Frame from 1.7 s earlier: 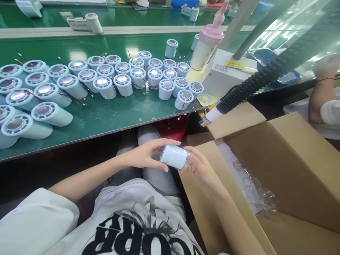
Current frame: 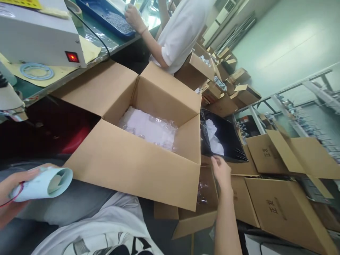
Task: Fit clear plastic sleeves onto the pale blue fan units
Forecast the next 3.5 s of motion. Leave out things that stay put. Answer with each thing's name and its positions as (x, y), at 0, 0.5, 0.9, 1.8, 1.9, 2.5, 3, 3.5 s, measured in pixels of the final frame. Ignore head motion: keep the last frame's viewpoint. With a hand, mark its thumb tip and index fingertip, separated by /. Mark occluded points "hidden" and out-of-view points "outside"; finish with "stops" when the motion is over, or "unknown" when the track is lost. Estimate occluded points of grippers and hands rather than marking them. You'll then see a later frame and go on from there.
pale blue fan unit: hidden outside (34, 217) (9, 215) (5, 219) (3, 234) (7, 231) (12, 232)
clear plastic sleeve: hidden hidden (92, 174) (22, 207) (15, 213) (13, 227) (17, 225) (20, 227)

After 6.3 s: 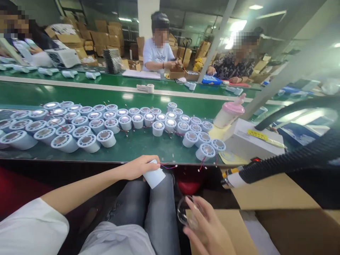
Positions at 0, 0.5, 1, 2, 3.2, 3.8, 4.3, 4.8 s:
pale blue fan unit: (154, 174) (185, 197) (190, 201) (190, 212) (69, 118) (76, 118) stops
pale blue fan unit: (112, 125) (112, 125) (112, 125) (112, 125) (112, 125) (118, 123) (139, 174) (165, 205)
clear plastic sleeve: (189, 212) (195, 207) (195, 204) (195, 214) hidden hidden (171, 208) (182, 206)
left hand: (161, 165)/(158, 170) (189, 214)/(193, 189) (188, 216)/(196, 190) (181, 229)/(200, 196) (76, 120)/(66, 114) (129, 127)/(124, 121) (148, 158)/(149, 167) (173, 203)/(174, 203)
right hand: (192, 225)/(189, 203) (197, 210)/(199, 220) (199, 219)/(199, 206) (204, 222)/(202, 206) unknown

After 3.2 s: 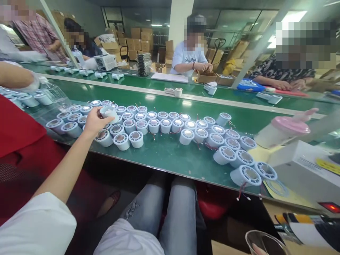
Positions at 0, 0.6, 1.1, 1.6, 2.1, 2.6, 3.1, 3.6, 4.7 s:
pale blue fan unit: (154, 126) (154, 126) (172, 184) (196, 228) (210, 232) (214, 239) (219, 247) (219, 251) (278, 234)
clear plastic sleeve: hidden hidden (209, 239) (223, 241) (224, 243) (228, 248) outside outside (297, 246)
left hand: (116, 118)/(108, 111) (159, 130)/(155, 123) (180, 168)/(179, 177) (206, 229)/(205, 229) (205, 251)/(216, 219) outside/(225, 224) outside/(229, 230) outside/(231, 234) (265, 233)/(276, 216)

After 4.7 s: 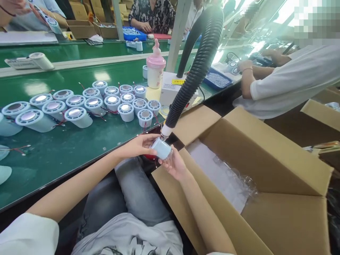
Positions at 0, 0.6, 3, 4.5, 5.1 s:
pale blue fan unit: (161, 149) (152, 167) (99, 83) stops
pale blue fan unit: (79, 118) (79, 118) (87, 156) (138, 182) (138, 185)
clear plastic sleeve: (163, 149) (154, 167) (99, 84) stops
left hand: (157, 154)/(163, 138) (149, 179)/(155, 152) (95, 149)/(94, 149) (135, 202)/(143, 164) (133, 208)/(142, 167)
right hand: (170, 146)/(159, 150) (160, 187)/(162, 163) unknown

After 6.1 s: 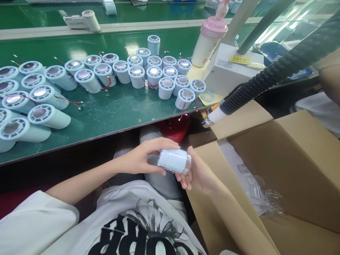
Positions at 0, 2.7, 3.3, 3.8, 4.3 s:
pale blue fan unit: (173, 161) (129, 20) stops
pale blue fan unit: (88, 80) (108, 118) (159, 152) (167, 154) (170, 158)
clear plastic sleeve: (177, 161) (130, 24) stops
clear plastic sleeve: hidden (202, 151) (177, 147) (173, 155) (175, 159)
left hand: (165, 176)/(179, 148) (101, 116)/(112, 108) (164, 149)/(169, 148) (165, 172)/(175, 146) (167, 173)/(178, 144)
right hand: (186, 144)/(175, 172) (202, 140)/(202, 112) (176, 156)/(171, 157) (183, 146)/(184, 159) (178, 174)/(179, 154)

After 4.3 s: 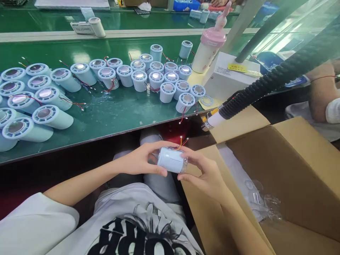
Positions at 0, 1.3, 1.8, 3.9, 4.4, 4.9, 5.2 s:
pale blue fan unit: (171, 160) (171, 164) (172, 164) (139, 43) stops
pale blue fan unit: (108, 78) (108, 78) (108, 78) (108, 78) (101, 84) (124, 130) (154, 172)
clear plastic sleeve: (175, 161) (175, 165) (175, 165) (139, 45) stops
clear plastic sleeve: hidden hidden hidden hidden hidden (184, 166) (174, 157)
left hand: (168, 174)/(179, 146) (161, 180)/(179, 150) (161, 180)/(178, 151) (119, 48)/(116, 47) (98, 91)/(110, 80) (122, 108)/(131, 122) (167, 165)/(165, 171)
right hand: (178, 176)/(180, 156) (184, 156)/(179, 160) (183, 148)/(170, 171) unknown

